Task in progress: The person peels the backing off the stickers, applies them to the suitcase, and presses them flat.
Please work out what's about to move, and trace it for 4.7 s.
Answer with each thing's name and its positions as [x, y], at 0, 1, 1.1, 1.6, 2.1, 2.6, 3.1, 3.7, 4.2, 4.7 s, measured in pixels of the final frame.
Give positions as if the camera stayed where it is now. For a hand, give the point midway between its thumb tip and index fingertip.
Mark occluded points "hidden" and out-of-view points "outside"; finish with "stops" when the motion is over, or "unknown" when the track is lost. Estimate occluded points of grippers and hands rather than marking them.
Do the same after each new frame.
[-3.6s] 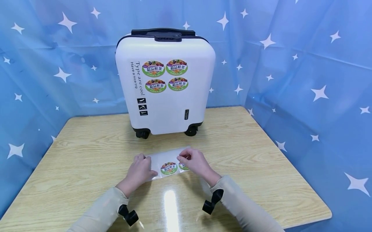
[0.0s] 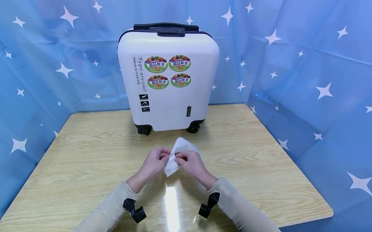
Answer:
white sticker backing sheet: [181, 151] [182, 151] [182, 151] [177, 154] [177, 153] [175, 155] [175, 159] [174, 160] [174, 166] [174, 166]
oval fruit sticker: [178, 155] [178, 154] [178, 154] [181, 154] [184, 155] [189, 154] [194, 149] [194, 145] [188, 143] [184, 139]
oval fruit sticker: hidden [202, 158] [203, 158] [199, 159] [196, 160] [193, 161] [193, 163] [194, 165] [194, 168] [194, 168]
left hand: [174, 155] [174, 155] [174, 155] [172, 156] [171, 157] [168, 160] [164, 163] [163, 163] [167, 154] [174, 141]
right hand: [180, 159] [180, 158] [180, 158] [187, 157] [193, 155] [200, 153] [206, 149] [205, 145] [199, 144] [196, 141]

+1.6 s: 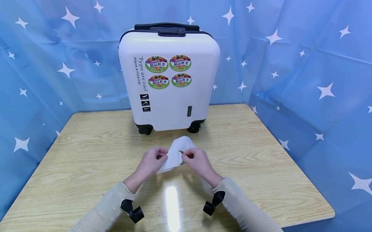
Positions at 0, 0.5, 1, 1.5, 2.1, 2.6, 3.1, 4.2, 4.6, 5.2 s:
white sticker backing sheet: [177, 153] [177, 153] [176, 154] [176, 159] [175, 160] [174, 166] stops
oval fruit sticker: [182, 154] [184, 155] [189, 154] [195, 149] [194, 144] [188, 143] [184, 139] [178, 136] [178, 137] [177, 134]
oval fruit sticker: [200, 159] [197, 160] [193, 161] [193, 163] [194, 165] [194, 168] stops
left hand: [172, 155] [172, 157] [168, 159] [164, 163] [164, 163] [167, 154] [175, 141] [179, 131] [178, 131] [177, 134]
right hand: [187, 157] [194, 155] [201, 153] [206, 149] [205, 145] [200, 144] [196, 141] [190, 137] [186, 141] [183, 144]

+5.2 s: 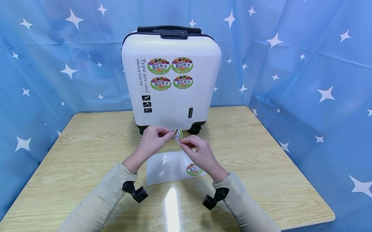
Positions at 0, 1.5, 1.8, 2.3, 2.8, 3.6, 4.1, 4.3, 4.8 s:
oval fruit sticker: [178, 135] [176, 143] [176, 139] [177, 132] [175, 129] [170, 120] [168, 116] [166, 113] [165, 108]
left hand: [178, 135] [178, 139] [175, 137] [172, 133] [171, 129] [166, 121] [163, 116] [162, 113] [161, 108]
right hand: [184, 145] [189, 141] [190, 137] [192, 132] [191, 129] [186, 121] [182, 117] [181, 114] [179, 108]

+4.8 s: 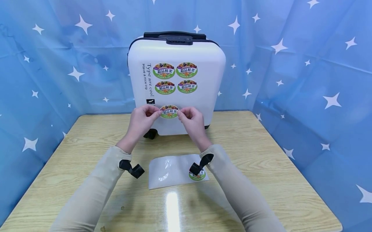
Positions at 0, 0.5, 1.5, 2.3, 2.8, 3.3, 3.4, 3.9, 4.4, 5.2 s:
oval fruit sticker: [169, 111] [168, 106] [166, 103] stops
left hand: [165, 112] [163, 106] [163, 103] [162, 102] [160, 103] [161, 103] [163, 103] [165, 104] [166, 108] [166, 113]
right hand: [183, 112] [180, 107] [178, 103] [178, 102] [179, 103] [178, 103] [177, 102] [174, 103] [173, 107] [174, 112]

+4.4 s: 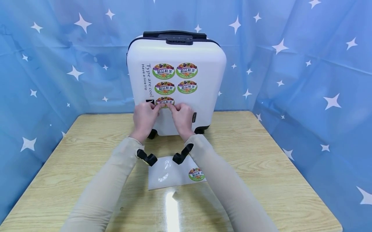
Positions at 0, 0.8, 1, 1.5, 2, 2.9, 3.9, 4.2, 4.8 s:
left hand: [166, 108] [166, 113] [167, 113] [168, 116] [172, 119] [180, 139] [186, 160] [186, 165] [189, 174]
right hand: [173, 107] [174, 112] [176, 113] [183, 116] [187, 119] [193, 132] [199, 146] [199, 152] [201, 160]

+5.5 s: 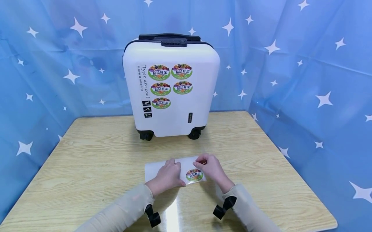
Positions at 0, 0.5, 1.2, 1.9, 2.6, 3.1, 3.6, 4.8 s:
white sticker backing sheet: [175, 172] [174, 171] [171, 168] [170, 165] [166, 162] [166, 159] [167, 157] [166, 153]
oval fruit sticker: [194, 175] [193, 174] [188, 168] [187, 166] [183, 163] [182, 163] hidden [180, 158]
left hand: [187, 179] [186, 179] [183, 173] [186, 167] [191, 161] [191, 161] [190, 162] [185, 162]
right hand: [199, 163] [199, 164] [200, 164] [199, 158] [194, 154] [191, 155] stops

